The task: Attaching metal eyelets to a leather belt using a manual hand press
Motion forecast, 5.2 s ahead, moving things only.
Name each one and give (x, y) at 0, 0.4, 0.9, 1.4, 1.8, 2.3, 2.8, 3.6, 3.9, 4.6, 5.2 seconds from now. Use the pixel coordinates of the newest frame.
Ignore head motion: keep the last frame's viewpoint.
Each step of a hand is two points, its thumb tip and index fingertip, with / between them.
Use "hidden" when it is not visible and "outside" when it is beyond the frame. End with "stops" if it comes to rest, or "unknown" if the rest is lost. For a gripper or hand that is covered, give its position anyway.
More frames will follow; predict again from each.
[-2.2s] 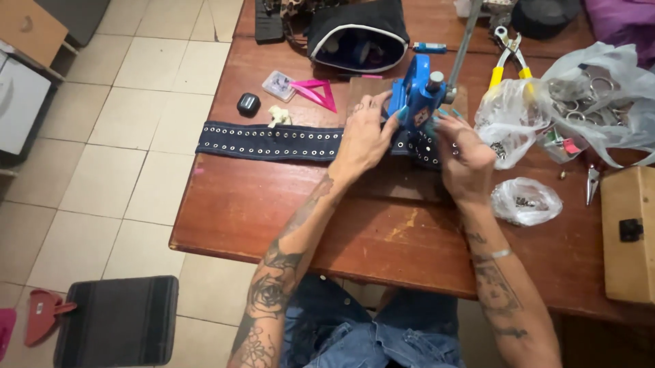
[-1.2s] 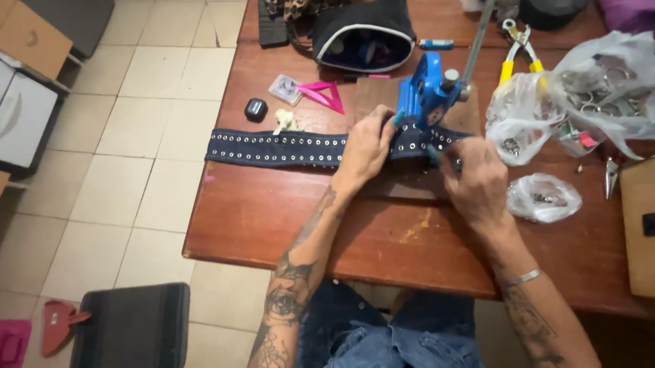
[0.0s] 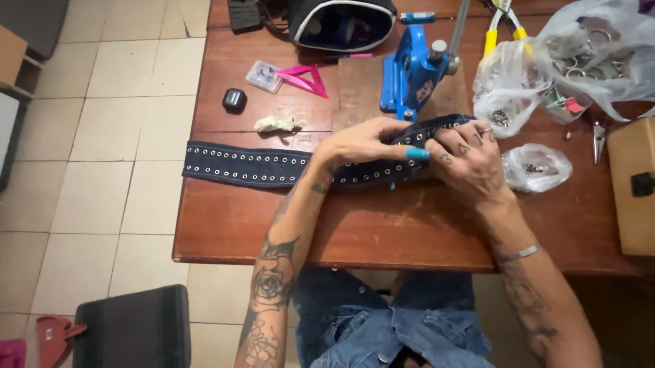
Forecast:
dark denim belt with eyelets: (346, 174) (353, 177) (352, 176) (360, 169) (356, 176) (334, 179) (341, 182) stops
left hand: (419, 152)/(415, 150) (421, 143)/(408, 156) (409, 134)/(403, 147) (414, 107)/(407, 123) (407, 124)/(402, 136) (418, 133)/(408, 149) (423, 144)/(412, 155) (422, 140)/(409, 151) (423, 142)/(411, 151) (419, 137)/(413, 151) (422, 143)/(418, 153)
right hand: (428, 147)/(429, 145) (420, 167)/(416, 143) (456, 172)/(466, 151) (423, 155)/(429, 146) (415, 154)/(416, 142) (457, 154)/(455, 154) (446, 149)/(439, 164) (436, 145)/(429, 159) (437, 148)/(429, 156) (436, 145)/(429, 149) (431, 147)/(435, 143)

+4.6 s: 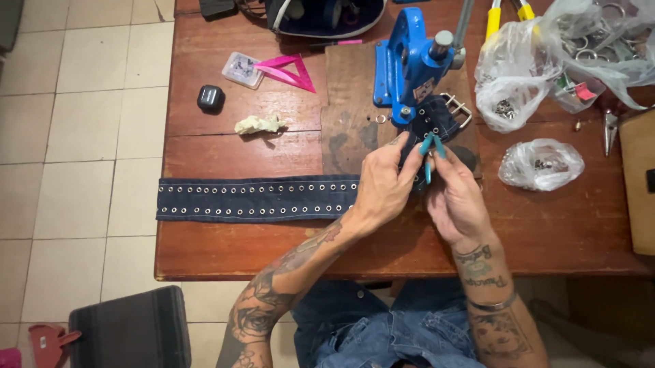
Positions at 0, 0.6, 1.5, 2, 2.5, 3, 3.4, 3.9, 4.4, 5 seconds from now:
dark denim belt with eyelets: (335, 196) (336, 199) (333, 200) (334, 200) (338, 200) (338, 195) (315, 192) (291, 186) (330, 151) (328, 142)
left hand: (421, 147)/(413, 160) (423, 152)/(419, 161) (424, 152)/(413, 166) (422, 152)/(414, 163) (421, 148)/(420, 156) (418, 155)/(415, 145) (425, 147)/(426, 148) (417, 128)/(405, 137) (401, 113)/(387, 122) (394, 105)/(385, 111)
right hand: (438, 150)/(430, 155) (433, 156)/(437, 150) (439, 148)/(431, 157) (442, 148)/(436, 160) (435, 148)/(426, 155) (434, 156)/(418, 158) (481, 123)/(481, 105) (439, 117)/(437, 124) (438, 95)/(440, 106) (438, 84)/(442, 93)

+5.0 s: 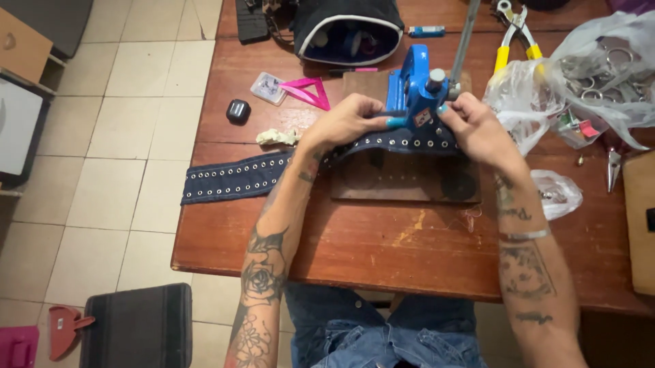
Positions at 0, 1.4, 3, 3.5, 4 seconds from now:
dark denim belt with eyelets: (338, 154) (315, 158) (307, 166) (305, 163) (345, 144)
metal lever of the blue hand press: (467, 37) (467, 37) (446, 154) (440, 129) hidden
left hand: (398, 126)/(390, 130) (412, 149)/(420, 122) (403, 157)/(406, 129) (408, 158)/(410, 127) (371, 164)/(375, 100)
right hand: (442, 110)/(446, 119) (428, 155)/(423, 129) (441, 230)/(473, 246) (524, 205)/(478, 208) unknown

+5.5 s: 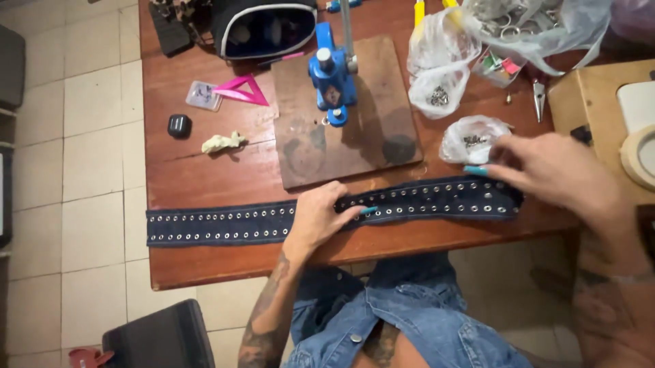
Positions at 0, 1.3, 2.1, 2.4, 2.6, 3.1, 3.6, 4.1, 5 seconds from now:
dark denim belt with eyelets: (353, 210) (349, 210) (339, 217) (340, 216) (339, 219) (339, 218) (339, 219) (341, 218) (303, 220)
left hand: (364, 209)/(344, 200) (357, 209)/(342, 202) (355, 210)/(340, 203) (355, 210)/(340, 205) (355, 210)/(340, 205) (353, 209)/(336, 206) (354, 209)/(339, 206) (355, 209)/(338, 206) (388, 224)/(363, 188)
right hand: (485, 165)/(499, 152) (434, 104)/(424, 84) (443, 85)/(436, 74) (444, 82)/(443, 74) (450, 85)/(447, 70) (434, 94)/(444, 91) (447, 89)/(448, 70) (452, 56)/(448, 70) (432, 161)/(433, 154)

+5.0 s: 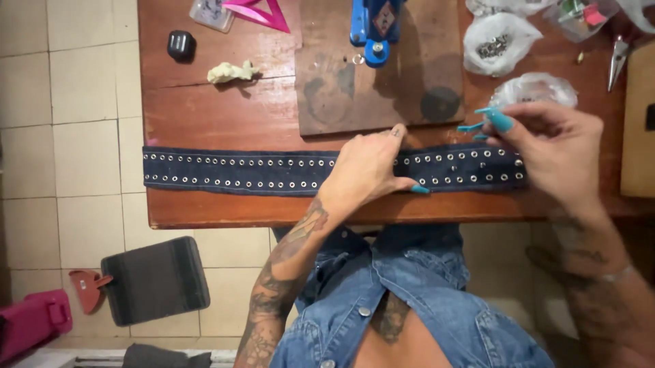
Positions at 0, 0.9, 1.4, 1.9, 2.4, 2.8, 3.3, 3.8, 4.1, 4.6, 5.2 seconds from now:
dark denim belt with eyelets: (322, 173) (310, 174) (299, 180) (300, 185) (301, 187) (302, 187) (310, 187) (307, 185) (309, 186) (308, 184) (311, 181)
left hand: (417, 189)/(396, 144) (410, 146)/(410, 158) (408, 147)/(422, 146) (409, 154)/(423, 153) (406, 154)/(418, 155) (408, 155)/(420, 159) (406, 157)/(419, 161) (402, 155)/(412, 162) (398, 152)/(408, 163) (406, 152)/(420, 155) (410, 153)/(425, 157)
right hand: (493, 121)/(495, 112) (468, 190)/(472, 183) (435, 175)/(443, 168) (429, 178)/(441, 174) (427, 174)/(454, 173) (423, 176)/(427, 170) (419, 173)/(418, 169) (414, 168)/(406, 165) (405, 171)/(401, 166) (439, 174)/(445, 170) (430, 177)/(430, 167)

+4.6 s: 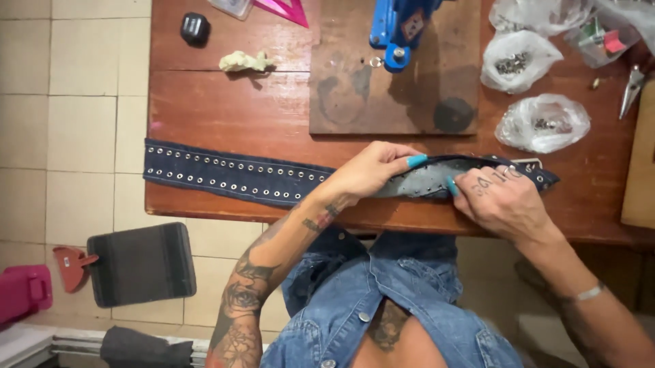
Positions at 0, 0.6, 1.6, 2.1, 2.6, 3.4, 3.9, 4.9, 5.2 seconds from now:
dark denim belt with eyelets: (317, 184) (320, 181) (313, 184) (315, 185) (315, 186) (323, 190) (327, 194) (336, 193) (326, 195)
left hand: (420, 161)/(433, 165) (424, 162)/(438, 167) (422, 165)/(435, 170) (419, 158)/(431, 160) (421, 159)/(433, 159) (417, 160)/(430, 160) (421, 156)/(435, 155) (426, 212)/(435, 167) (411, 173)/(417, 138)
right hand: (452, 186)/(458, 183) (443, 189)/(443, 178) (435, 190)/(426, 188) (464, 192)/(459, 173) (455, 174)/(459, 179) (430, 178)/(443, 177) (441, 173)/(451, 179) (461, 166)/(446, 191) (456, 172)/(442, 184)

